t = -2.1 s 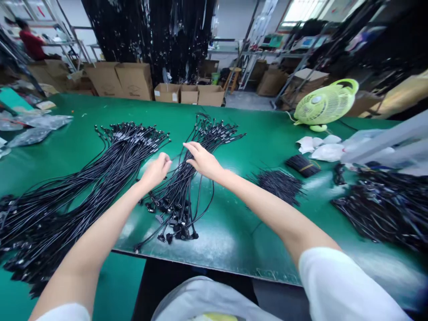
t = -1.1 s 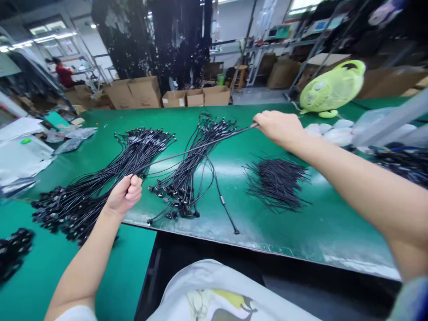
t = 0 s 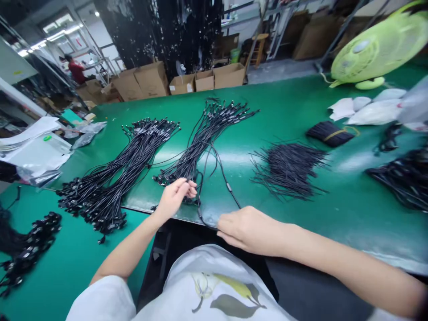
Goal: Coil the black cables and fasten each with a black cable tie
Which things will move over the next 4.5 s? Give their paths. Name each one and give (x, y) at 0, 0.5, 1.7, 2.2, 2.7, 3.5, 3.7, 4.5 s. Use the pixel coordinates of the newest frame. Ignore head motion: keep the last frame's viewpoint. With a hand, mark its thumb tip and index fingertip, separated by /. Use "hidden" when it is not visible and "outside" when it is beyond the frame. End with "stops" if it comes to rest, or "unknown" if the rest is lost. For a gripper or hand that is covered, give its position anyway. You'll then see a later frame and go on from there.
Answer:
black cable: (200, 210) (216, 183) (236, 213) (250, 213) (239, 222) (248, 213) (247, 210) (245, 202)
left hand: (188, 183)/(193, 186) (208, 190)/(211, 206) (235, 217)/(238, 229) (250, 218)/(251, 228) (238, 219)/(232, 226) (249, 214)/(243, 223) (250, 211)/(246, 218) (240, 210)/(246, 208)
right hand: (221, 224)/(229, 227) (221, 181)/(221, 192) (250, 184)/(233, 198) (264, 183)/(247, 197) (238, 223)/(240, 222) (330, 186)/(318, 186) (337, 186)/(330, 185) (245, 218)/(236, 214)

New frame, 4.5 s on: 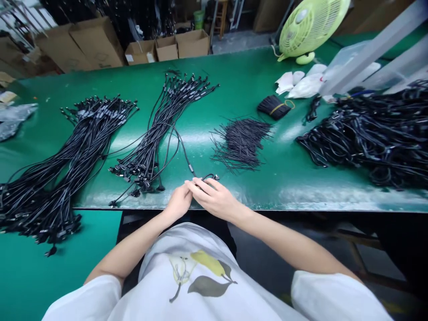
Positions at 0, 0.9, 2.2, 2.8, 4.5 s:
black cable: (201, 181) (179, 194) (186, 176) (257, 180) hidden
black cable tie: hidden hidden (191, 179) (228, 186) hidden
left hand: (197, 189)/(203, 186) (192, 196)/(197, 194) (194, 186)/(199, 179) (223, 190)/(223, 197) (96, 118)/(107, 120)
right hand: (199, 196)/(193, 194) (197, 188)/(199, 192) (190, 181)/(195, 190) (229, 169)/(224, 177) (124, 45)/(135, 61)

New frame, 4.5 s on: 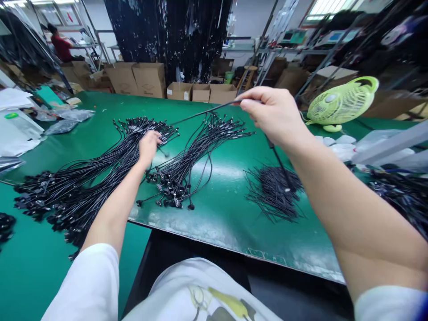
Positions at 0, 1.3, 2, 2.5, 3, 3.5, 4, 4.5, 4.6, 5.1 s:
black cable: (207, 111) (235, 195) (230, 214) (225, 209) (232, 225) (249, 242) (244, 236) (232, 240) (232, 246) (244, 250)
left hand: (158, 136)/(165, 140) (218, 216)/(218, 223) (229, 223)/(230, 225) (219, 211)/(219, 219) (242, 245)/(240, 244) (249, 250)/(243, 257) (239, 232)/(240, 244) (236, 235)/(228, 245) (237, 243)/(230, 252) (244, 248)/(234, 257)
right hand: (234, 103)/(229, 111) (250, 191)/(254, 187) (238, 218)/(238, 225) (238, 199)/(234, 207) (244, 208)/(232, 213) (251, 209)/(240, 221) (261, 200)/(248, 213) (239, 239)/(231, 234) (235, 246)/(234, 244) (253, 251)/(249, 250)

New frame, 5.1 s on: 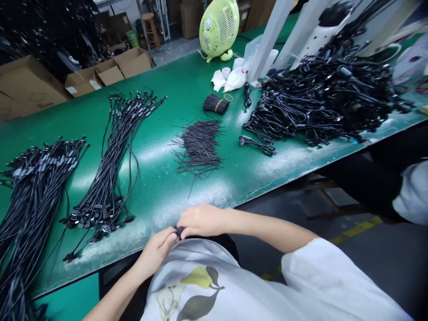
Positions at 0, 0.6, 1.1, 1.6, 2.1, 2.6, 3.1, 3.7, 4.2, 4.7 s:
black cable: (179, 233) (165, 217) (175, 202) (166, 212) (162, 225) (147, 211) (151, 213) (145, 214) (217, 160) (254, 132)
black cable tie: hidden (213, 145) (190, 188) (177, 196) (163, 204) (147, 212) (152, 215) (146, 216) hidden hidden
left hand: (175, 232)/(175, 244) (163, 223)/(169, 229) (172, 212)/(177, 203) (165, 220)/(174, 217) (165, 226)/(170, 223) (138, 224)/(158, 229) (152, 227)/(149, 207) (149, 210)/(153, 207) (184, 209)/(183, 196) (173, 217)/(177, 211)
right hand: (182, 230)/(185, 227) (212, 147)/(211, 148) (192, 187)/(195, 193) (165, 230)/(165, 227) (164, 225)/(169, 229) (151, 208)/(159, 216) (155, 212)/(160, 217) (164, 219)/(171, 225) (226, 168)/(221, 162) (257, 134)/(264, 132)

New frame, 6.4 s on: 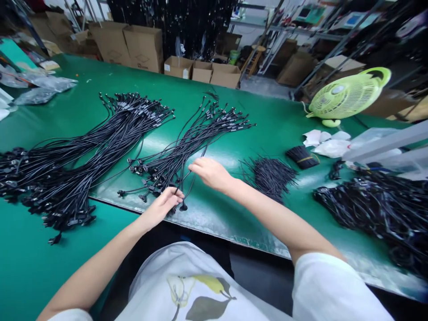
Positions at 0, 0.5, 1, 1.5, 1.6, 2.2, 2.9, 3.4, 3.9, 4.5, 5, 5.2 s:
black cable: hidden (166, 149) (160, 127) (148, 61) (230, 150) (198, 166) (212, 190) (214, 200) (209, 218) (227, 224) (239, 236) (230, 220)
left hand: (181, 195)/(183, 197) (151, 160)/(152, 156) (117, 128)/(119, 135) (112, 154)/(120, 163) (134, 163)/(144, 162) (127, 166)/(141, 158) (205, 185)/(204, 201) (214, 204)/(211, 212) (215, 233)/(217, 222) (227, 252)/(225, 243) (237, 237)/(240, 250) (231, 226)/(226, 233)
right hand: (197, 168)/(190, 169) (183, 145)/(181, 143) (189, 133)/(191, 135) (229, 95)/(226, 104) (217, 154)/(219, 161) (243, 186)/(235, 183) (220, 179)/(216, 189) (217, 203)/(209, 192) (211, 203)/(196, 208) (228, 210)/(218, 206) (263, 210)/(234, 219) (240, 201)/(227, 207)

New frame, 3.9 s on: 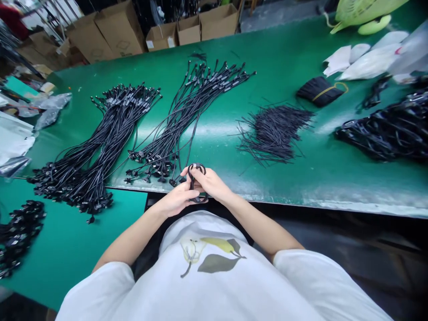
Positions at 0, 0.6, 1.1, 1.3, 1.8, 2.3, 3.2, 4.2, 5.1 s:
black cable: (196, 181) (207, 180) (215, 187) (213, 178) (219, 178) (216, 178) (222, 179) (223, 202) (220, 175)
left hand: (203, 192)/(207, 183) (212, 205)/(212, 198) (216, 189)/(223, 200) (216, 183)/(216, 192) (221, 187)/(219, 195) (215, 181)/(223, 189) (224, 180)/(226, 189) (243, 195)/(236, 206) (215, 177)/(216, 185)
right hand: (191, 166)/(184, 175) (199, 166)/(196, 167) (227, 157)/(211, 175) (213, 157)/(209, 167) (214, 151)/(212, 156) (217, 171)/(216, 172) (225, 143)/(222, 152) (235, 200)/(238, 200) (286, 123)/(284, 118)

